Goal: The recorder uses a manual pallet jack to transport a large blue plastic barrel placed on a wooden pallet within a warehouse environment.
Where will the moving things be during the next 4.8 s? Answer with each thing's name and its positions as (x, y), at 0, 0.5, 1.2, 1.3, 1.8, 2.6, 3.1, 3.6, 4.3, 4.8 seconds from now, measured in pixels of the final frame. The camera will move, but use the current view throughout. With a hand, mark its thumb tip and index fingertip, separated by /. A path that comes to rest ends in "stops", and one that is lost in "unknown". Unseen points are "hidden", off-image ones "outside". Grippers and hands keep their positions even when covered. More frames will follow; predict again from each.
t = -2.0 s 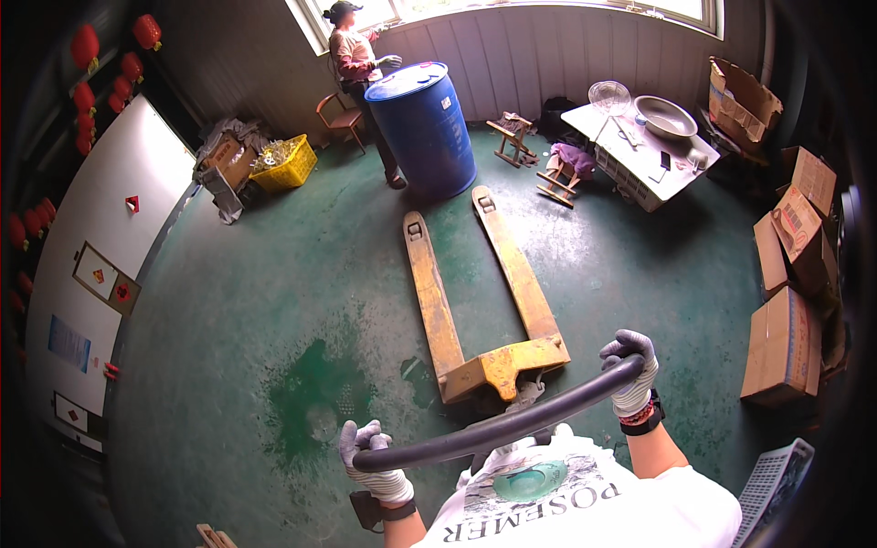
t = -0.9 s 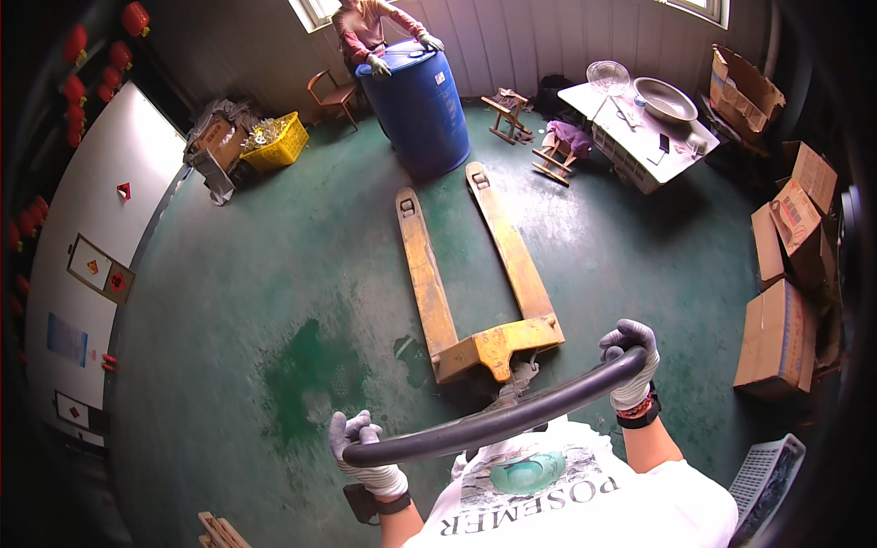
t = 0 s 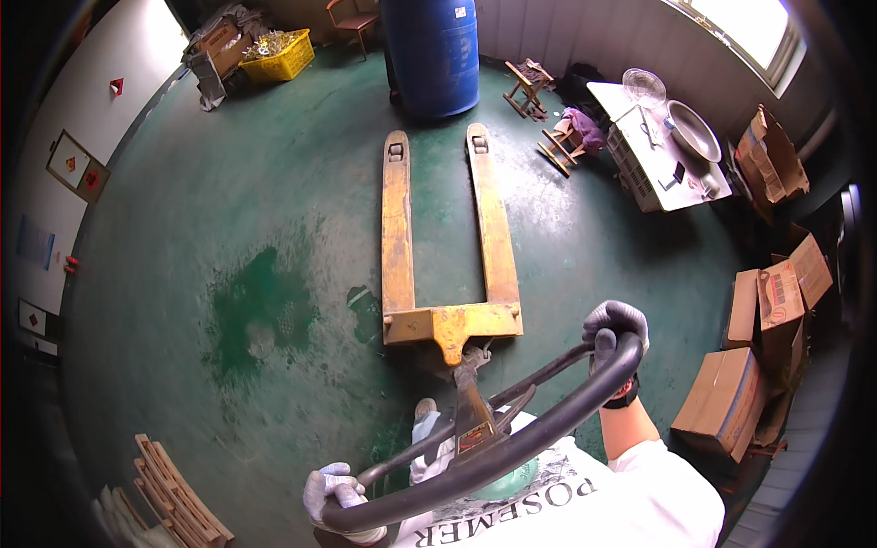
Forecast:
yellow manual pallet jack: (451, 323) (433, 320) (410, 285) (404, 283) (370, 261) (405, 195) (430, 132) (444, 117) (446, 108) (440, 98)
left hand: (341, 484)/(317, 467) (282, 419)/(259, 399) (288, 390)/(258, 364) (288, 388)/(258, 362) (263, 342)/(242, 318) (316, 136)/(314, 118) (318, 117)/(308, 102) (311, 117)/(302, 102) (311, 119)/(299, 104) (315, 82)/(306, 72)
right hand: (598, 332)/(611, 306) (545, 300)/(561, 272) (556, 276)/(573, 253) (556, 272)/(572, 250) (535, 246)/(541, 234) (534, 175)/(544, 162) (537, 123)/(546, 114) (532, 120)/(544, 109) (533, 122)/(548, 110) (495, 163)/(507, 155)

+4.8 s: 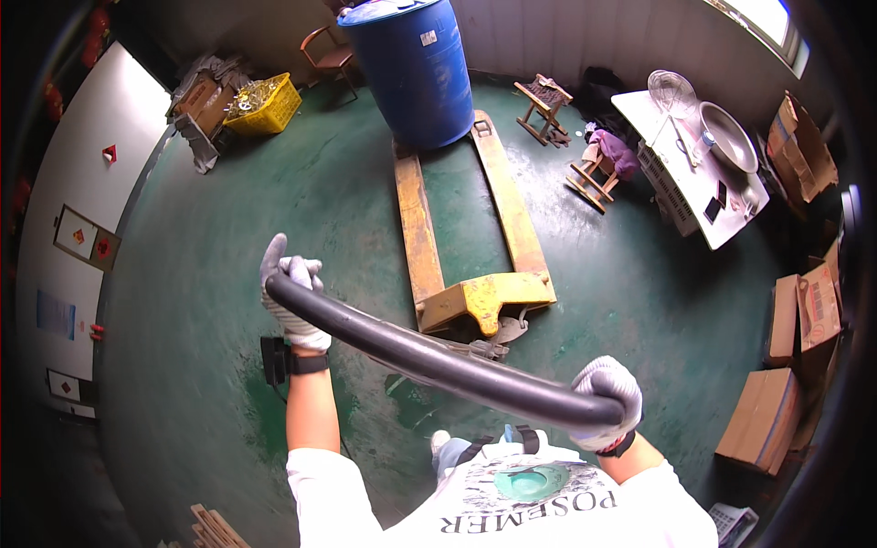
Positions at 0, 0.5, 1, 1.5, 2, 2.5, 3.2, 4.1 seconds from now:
yellow manual pallet jack: (482, 297) (397, 264) (367, 257) (347, 267) (347, 267) (349, 270) (349, 267) (398, 322)
left hand: (296, 257)/(280, 237) (391, 140)/(391, 115) (445, 125)/(438, 100) (452, 120)/(428, 93) (452, 122)/(428, 93) (457, 129)/(434, 95) (454, 122)/(434, 94) (445, 143)/(445, 138)
right hand: (563, 410)/(579, 395) (430, 436)/(434, 445) (418, 453)/(427, 459) (420, 456)/(434, 462) (423, 465)/(439, 469) (428, 460)/(447, 462) (430, 462)/(454, 463) (491, 442)/(515, 406)

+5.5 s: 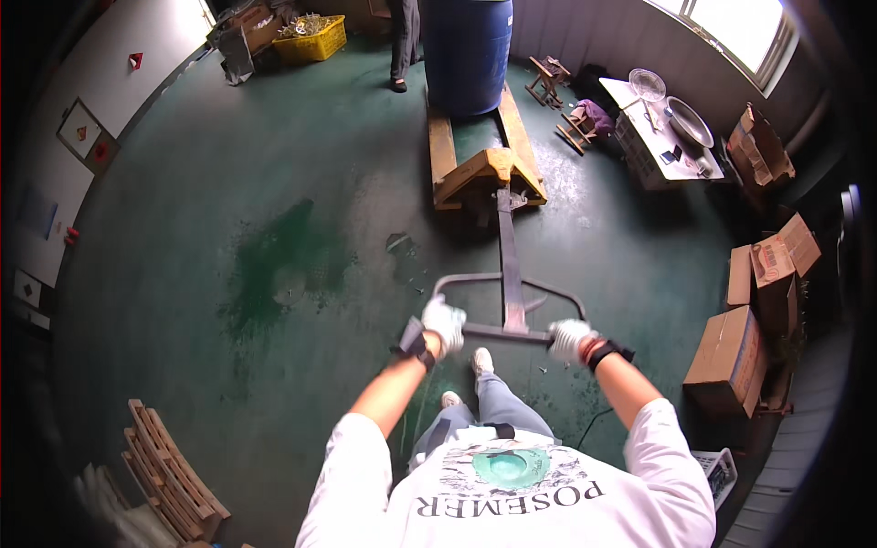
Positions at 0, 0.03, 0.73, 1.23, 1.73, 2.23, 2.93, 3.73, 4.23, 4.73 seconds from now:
yellow manual pallet jack: (493, 170) (498, 170) (497, 172) (482, 176) (465, 183) (425, 190) (464, 202) (523, 88) (556, 226) (510, 305)
large blue plastic barrel: (467, 52) (467, 52) (467, 52) (451, 46) (431, 45) (410, 38) (468, 39) outside (664, 20) (696, 93)
left hand: (458, 327)/(454, 327) (462, 308)/(459, 307) (483, 296)/(483, 295) (478, 280)/(480, 282) (433, 296)/(437, 294) (382, 285)/(386, 285) (395, 282)/(399, 282) (338, 147)/(342, 157) (340, 228)/(353, 231) (274, 265)/(290, 258)
right hand: (556, 348)/(556, 342) (562, 329)/(563, 323) (560, 284)/(565, 284) (557, 325)/(576, 318) (496, 362)/(518, 362) (427, 381)/(443, 392) (422, 398)/(436, 409) (240, 387)/(274, 420) (298, 399)/(327, 407) (257, 408)/(291, 415)

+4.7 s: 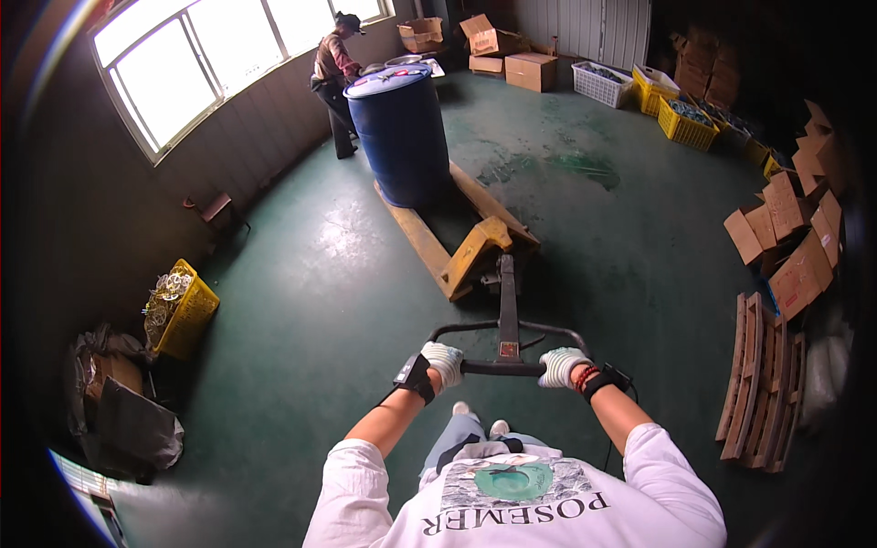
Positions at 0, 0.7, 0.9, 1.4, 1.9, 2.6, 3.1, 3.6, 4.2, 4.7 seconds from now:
yellow manual pallet jack: (485, 244) (485, 351) (460, 387) (447, 422) (476, 386) (509, 385) (512, 394) (505, 397) (514, 392) (511, 403)
large blue plastic barrel: (401, 137) (422, 171) stops
left hand: (457, 373)/(452, 366) (441, 518)/(440, 516) (434, 509)/(432, 505) (423, 528)/(422, 522) (452, 522)/(448, 519) (493, 514)/(488, 509) (498, 519)/(492, 515) (488, 526)/(483, 521) (501, 517)/(495, 512) (495, 525)/(489, 521)
right hand: (543, 379)/(546, 366) (508, 535)/(517, 522) (519, 527)/(525, 513) (506, 546)/(515, 531) (531, 538)/(535, 526) (581, 508)/(578, 497) (579, 512)/(576, 500) (565, 518)/(564, 507) (573, 511)/(572, 500) (569, 521)/(569, 510)

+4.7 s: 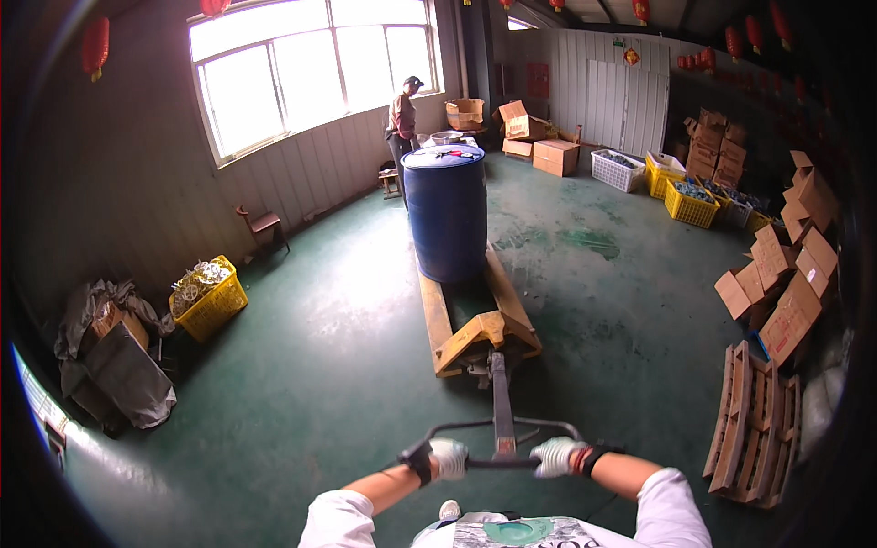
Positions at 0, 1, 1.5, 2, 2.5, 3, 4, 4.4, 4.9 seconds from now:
yellow manual pallet jack: (485, 332) (493, 320) (492, 310) (498, 339) (500, 342) (474, 347) (509, 345) (497, 332) (489, 305)
left hand: (461, 465)/(456, 464) (467, 496)/(460, 496) (467, 491)/(462, 488) (473, 448)/(469, 444) (460, 436)/(457, 432) (448, 449)/(444, 451) (467, 480)/(463, 477) (463, 481)/(457, 477) (443, 438)/(442, 419)
right hand: (538, 472)/(538, 465) (535, 497)/(538, 490) (535, 492)/(536, 483) (544, 450)/(550, 437) (530, 443)/(538, 432) (524, 463)/(536, 449) (544, 483)/(551, 471) (539, 485)/(544, 469) (544, 437)/(544, 417)

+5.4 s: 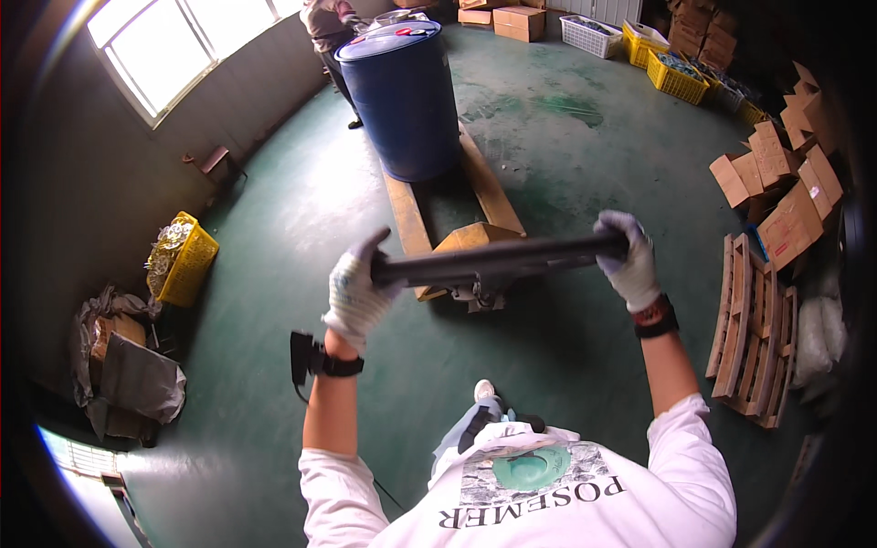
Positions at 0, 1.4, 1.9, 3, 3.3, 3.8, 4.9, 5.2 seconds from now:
yellow manual pallet jack: (469, 247) (465, 164) (506, 166) (521, 191) (551, 186) (590, 176) (658, 143) (646, 132)
large blue plastic barrel: (403, 101) (382, 74) (396, 73) (420, 77) (447, 78) (483, 72) (532, 58) (527, 45)
left hand: (399, 274)/(387, 232) (340, 96)/(339, 85) (374, 112)/(366, 107) (482, 344)/(473, 337) (498, 332)/(487, 329) (532, 324)/(522, 317) (625, 108)/(583, 113) (615, 99)/(597, 96)
right hand: (599, 249)/(603, 220) (508, 78)/(514, 60) (527, 74)/(530, 69) (565, 329)/(563, 322) (580, 319)/(577, 315) (620, 326)/(622, 314) (694, 141)/(698, 144) (698, 136)/(696, 136)

